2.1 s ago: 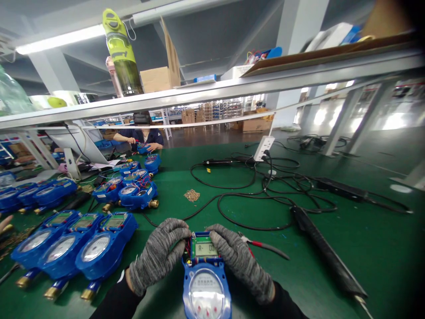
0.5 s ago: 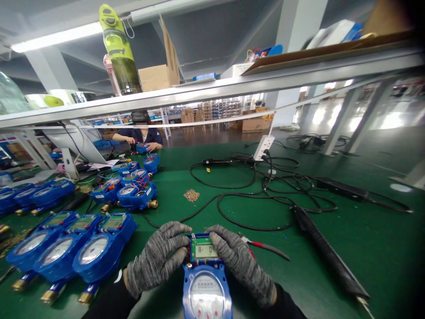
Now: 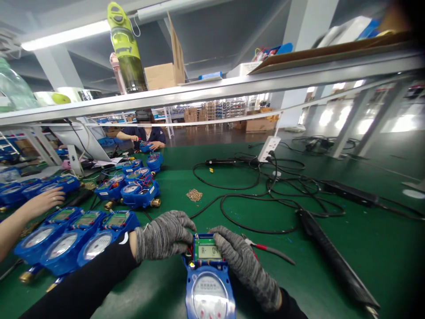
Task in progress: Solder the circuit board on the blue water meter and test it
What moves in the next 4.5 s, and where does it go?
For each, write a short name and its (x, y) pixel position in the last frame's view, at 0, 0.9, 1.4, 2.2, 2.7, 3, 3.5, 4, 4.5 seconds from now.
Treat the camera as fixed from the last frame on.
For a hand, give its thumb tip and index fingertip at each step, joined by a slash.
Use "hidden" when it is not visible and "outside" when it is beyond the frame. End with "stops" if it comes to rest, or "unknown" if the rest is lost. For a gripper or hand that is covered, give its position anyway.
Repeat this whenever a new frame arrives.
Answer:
blue water meter with lit display: (209, 281) (210, 288) (209, 289) (206, 300) (221, 297) (237, 293) (242, 296) stops
left hand: (191, 250)/(194, 248) (191, 252)/(197, 255) (182, 269)/(192, 250) (189, 282)/(196, 266) (205, 272)/(206, 262) (200, 263)/(203, 255) (199, 290)/(209, 266) (207, 288)/(214, 274) (202, 263)/(209, 253)
right hand: (217, 236)/(210, 238) (216, 239)/(210, 247) (216, 241)/(211, 245) (212, 292)/(207, 245) (233, 281)/(221, 242) (245, 273)/(225, 239) (243, 283)/(224, 240) stops

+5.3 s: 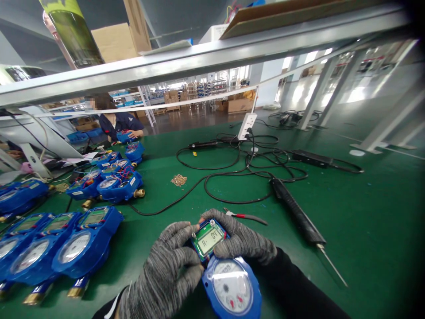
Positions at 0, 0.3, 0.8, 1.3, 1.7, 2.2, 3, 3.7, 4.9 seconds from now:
left hand: (198, 262)/(199, 264) (190, 254)/(193, 254) (181, 246)/(183, 241) (194, 254)/(197, 260) (183, 272)/(197, 262) (182, 267)/(192, 260) (182, 273)/(194, 267) (173, 270)/(178, 254) (199, 255)/(192, 258)

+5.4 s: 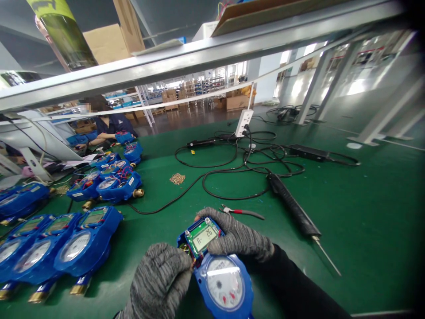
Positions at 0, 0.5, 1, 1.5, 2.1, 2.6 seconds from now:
left hand: (186, 266)/(188, 261) (179, 283)/(189, 273) (179, 283)/(189, 273) (186, 270)/(194, 263) (179, 264)/(184, 258) (190, 269)/(198, 266)

